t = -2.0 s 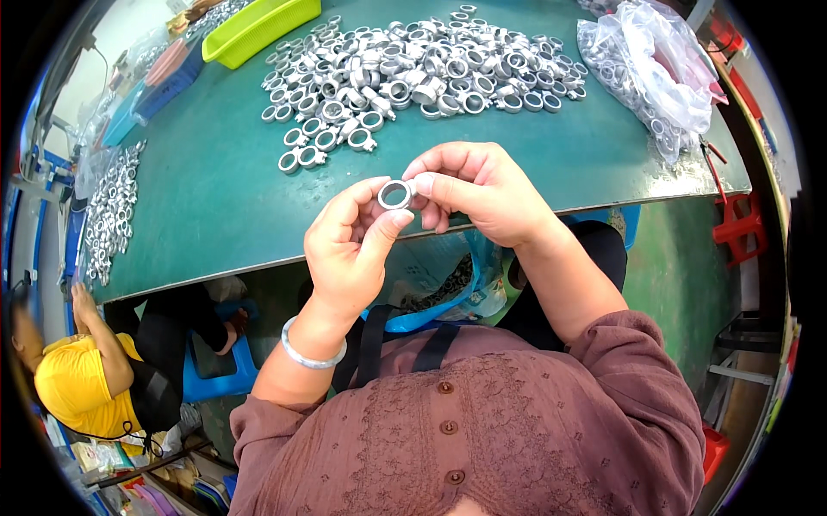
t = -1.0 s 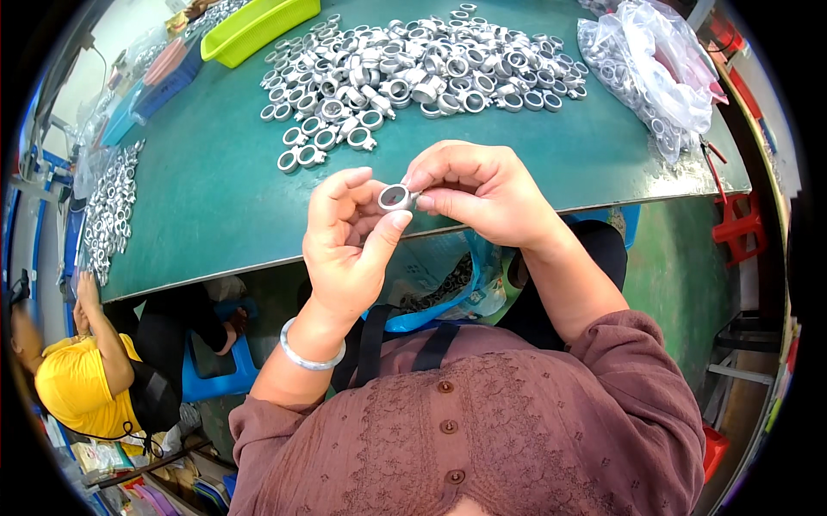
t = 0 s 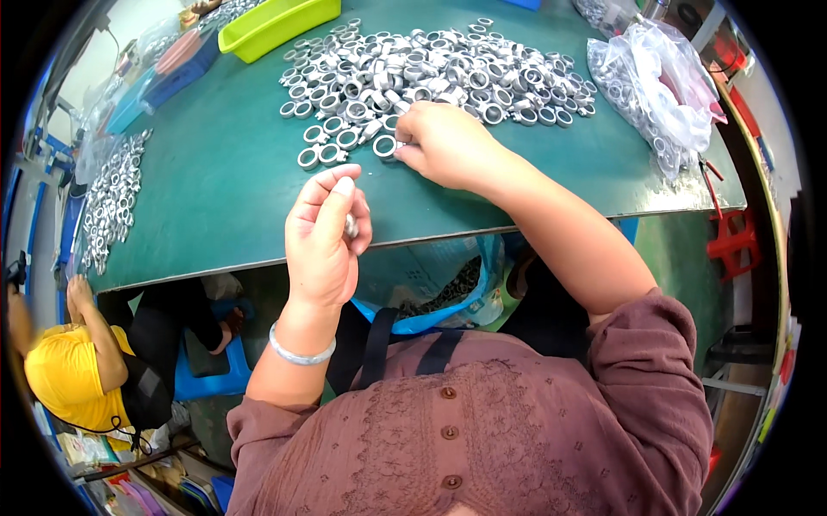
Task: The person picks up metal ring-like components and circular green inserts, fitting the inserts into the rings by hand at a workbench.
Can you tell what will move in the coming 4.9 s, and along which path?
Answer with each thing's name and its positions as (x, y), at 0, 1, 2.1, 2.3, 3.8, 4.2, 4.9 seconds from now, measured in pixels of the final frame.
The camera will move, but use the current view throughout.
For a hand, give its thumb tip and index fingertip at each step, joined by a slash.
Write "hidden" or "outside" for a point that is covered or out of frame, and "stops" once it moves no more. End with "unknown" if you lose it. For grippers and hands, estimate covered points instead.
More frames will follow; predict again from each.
silver metal ring with tab: (350, 227) (383, 241) (395, 238) (396, 238) (405, 230) (408, 232) (397, 216)
silver metal ring with tab: (385, 146) (423, 188) (434, 182) (434, 182) (445, 181) (443, 170) (449, 180)
left hand: (342, 184)/(356, 169) (393, 188)/(413, 187) (398, 182)/(430, 187) (402, 183)/(429, 182) (413, 179)/(431, 164) (416, 184)/(417, 148) (432, 206)/(423, 156)
right hand: (399, 153)/(408, 140) (440, 173)/(421, 160) (452, 164)/(438, 167) (452, 167)/(439, 167) (461, 194)/(453, 165) (466, 186)/(459, 166) (467, 184)/(460, 170)

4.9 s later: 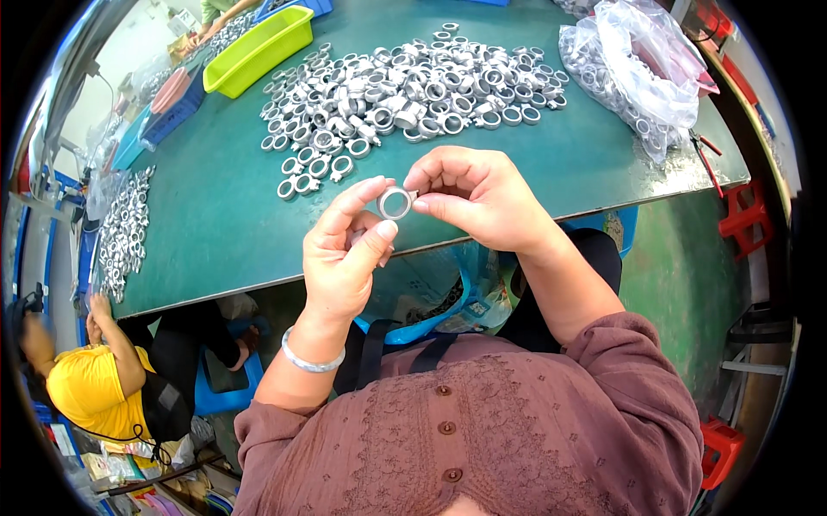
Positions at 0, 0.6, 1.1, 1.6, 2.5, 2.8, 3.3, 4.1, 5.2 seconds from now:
silver metal ring with tab: hidden hidden hidden hidden hidden hidden (374, 164) (374, 190) (378, 197)
left hand: (389, 227)/(377, 180) (416, 294)/(421, 273) unknown
right hand: (419, 202)/(411, 189) (426, 192)/(422, 184) (384, 117)/(372, 99) (388, 172)/(367, 152) (393, 164)/(369, 149) (397, 159)/(363, 154) (377, 181)/(363, 152) (378, 211)/(365, 178) (385, 203)/(373, 188)

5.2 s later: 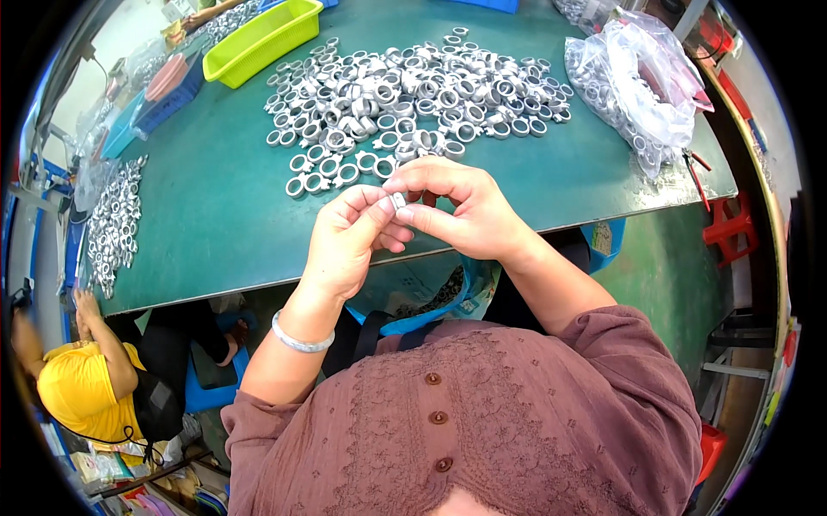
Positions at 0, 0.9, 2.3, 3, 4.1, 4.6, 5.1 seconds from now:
silver metal ring with tab: (397, 201) (401, 200) (401, 210) (387, 211) (394, 211) (465, 183) hidden
left hand: (387, 198)/(396, 200) (369, 196)/(385, 199) (402, 232)/(384, 179) (399, 227)/(375, 203) (406, 222)/(382, 211) (414, 235)/(402, 207) (397, 220)/(391, 200)
right hand: (406, 209)/(394, 193) (423, 198)/(408, 181) (422, 205)/(405, 181) (417, 201)/(398, 188) (414, 197)/(401, 201) (467, 177)/(455, 163) (652, 46)/(656, 31)

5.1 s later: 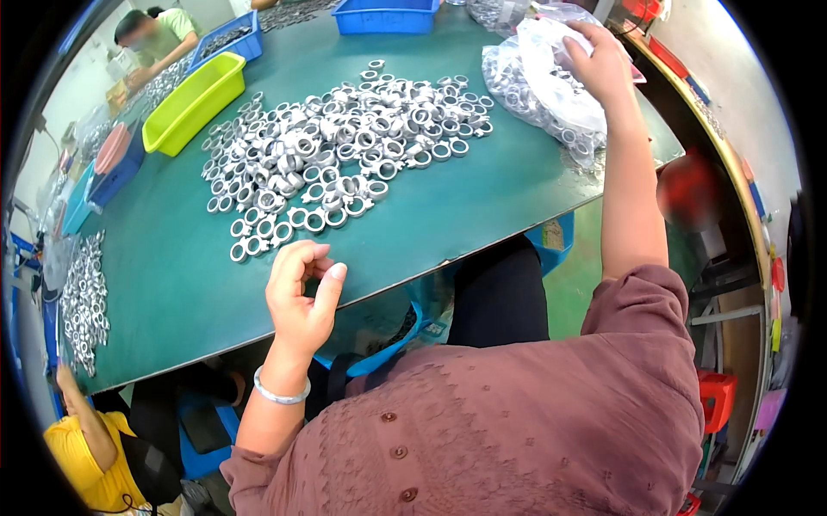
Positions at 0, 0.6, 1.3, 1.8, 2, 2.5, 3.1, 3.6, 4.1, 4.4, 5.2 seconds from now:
silver metal ring with tab: hidden hidden (334, 243) (333, 247) (335, 248) (340, 248) (342, 255) (343, 259) (295, 251) (292, 254) (308, 265)
silver metal ring with tab: hidden hidden hidden (344, 187) (344, 187) (344, 187) (344, 187) (344, 187) (344, 187) (349, 188) (326, 244)
left hand: (335, 268)/(326, 251) (328, 245)/(333, 237) (335, 257)/(333, 243) (344, 262)/(304, 221) (345, 264)/(303, 221) (348, 265)/(324, 225) (353, 271)/(319, 224) (357, 272)/(334, 235) (291, 238)/(297, 222) (310, 242)/(310, 226) (340, 259)/(328, 248)
right hand: (567, 36)/(570, 19) (399, 169)/(396, 162) (350, 243)/(341, 229) (356, 250)/(344, 234) (356, 249)/(344, 235) (360, 243)/(347, 235) (361, 250)/(349, 237) (366, 246)/(350, 228) (360, 186)/(345, 173) (361, 188)/(352, 177) (348, 236)/(330, 225)

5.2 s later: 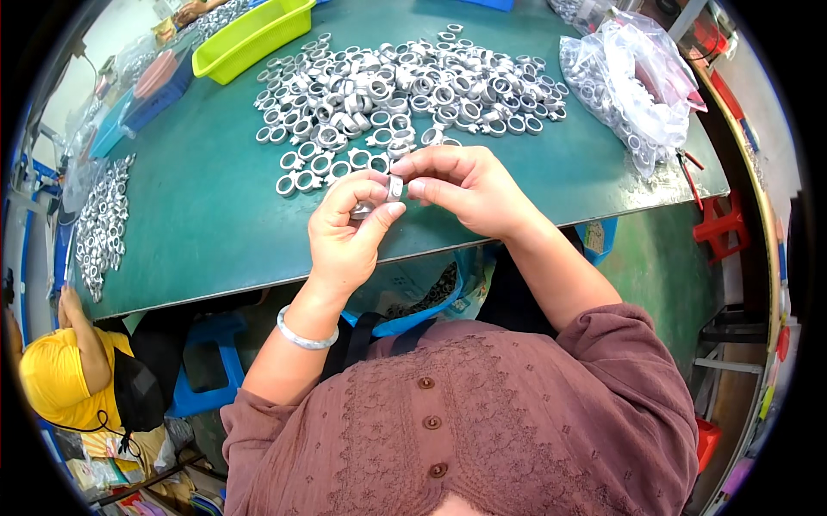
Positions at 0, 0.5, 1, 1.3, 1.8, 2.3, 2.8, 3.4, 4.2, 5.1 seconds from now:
silver metal ring with tab: (394, 188) (394, 194) (400, 194) (402, 196) (401, 197) (402, 197) (403, 195) (402, 196) (404, 199) (374, 200)
left hand: (398, 210)/(387, 196) (403, 212)/(375, 173) (403, 211)/(389, 176) (407, 213)/(392, 188) (409, 213)/(388, 196) (412, 216)/(391, 201) (409, 213)/(392, 182) (405, 215)/(390, 183) (406, 218)/(382, 165) (349, 177)/(359, 173)
right hand: (414, 186)/(396, 172) (416, 196)/(405, 179) (422, 193)/(408, 176) (421, 192)/(405, 176) (417, 190)/(398, 181) (418, 191)/(400, 184) (424, 192)/(407, 179) (425, 197)/(412, 185) (429, 202)/(411, 168) (419, 143)/(408, 137)

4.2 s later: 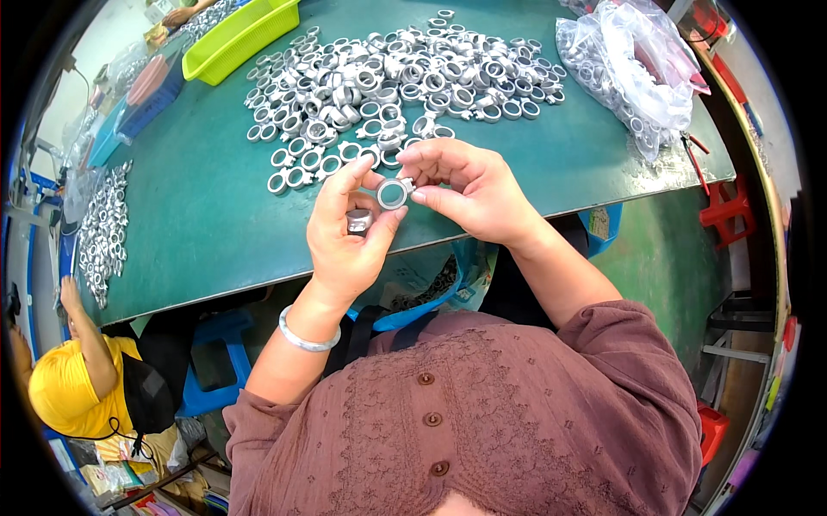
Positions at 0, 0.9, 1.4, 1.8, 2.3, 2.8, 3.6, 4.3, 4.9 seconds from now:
silver metal ring with tab: (359, 221) (344, 209) (342, 208) (346, 211) (351, 218) (352, 220) (352, 223) hidden hidden
silver metal ring with tab: (392, 193) (363, 195) (347, 196) (352, 198) (357, 202) (360, 205) (360, 210) (361, 219) (366, 216)
silver metal ring with tab: hidden (403, 128) (375, 171) (382, 175) (389, 181) (392, 181) (395, 184) (405, 190) (412, 188)
left hand: (399, 211)/(370, 159) (338, 172)/(348, 167) (384, 190)/(371, 154) (388, 191)/(380, 162) (395, 200)/(381, 168) (396, 202)/(383, 169) (391, 203)/(387, 178) (397, 211)/(399, 203) (401, 208)/(402, 202)
right hand: (421, 194)/(400, 160) (411, 133)/(399, 127) (391, 181)/(385, 173) (396, 190)/(392, 179) (407, 181)/(391, 165) (412, 176)/(397, 162) (416, 174)/(398, 163) (401, 170)/(384, 170) (411, 167)/(397, 171)

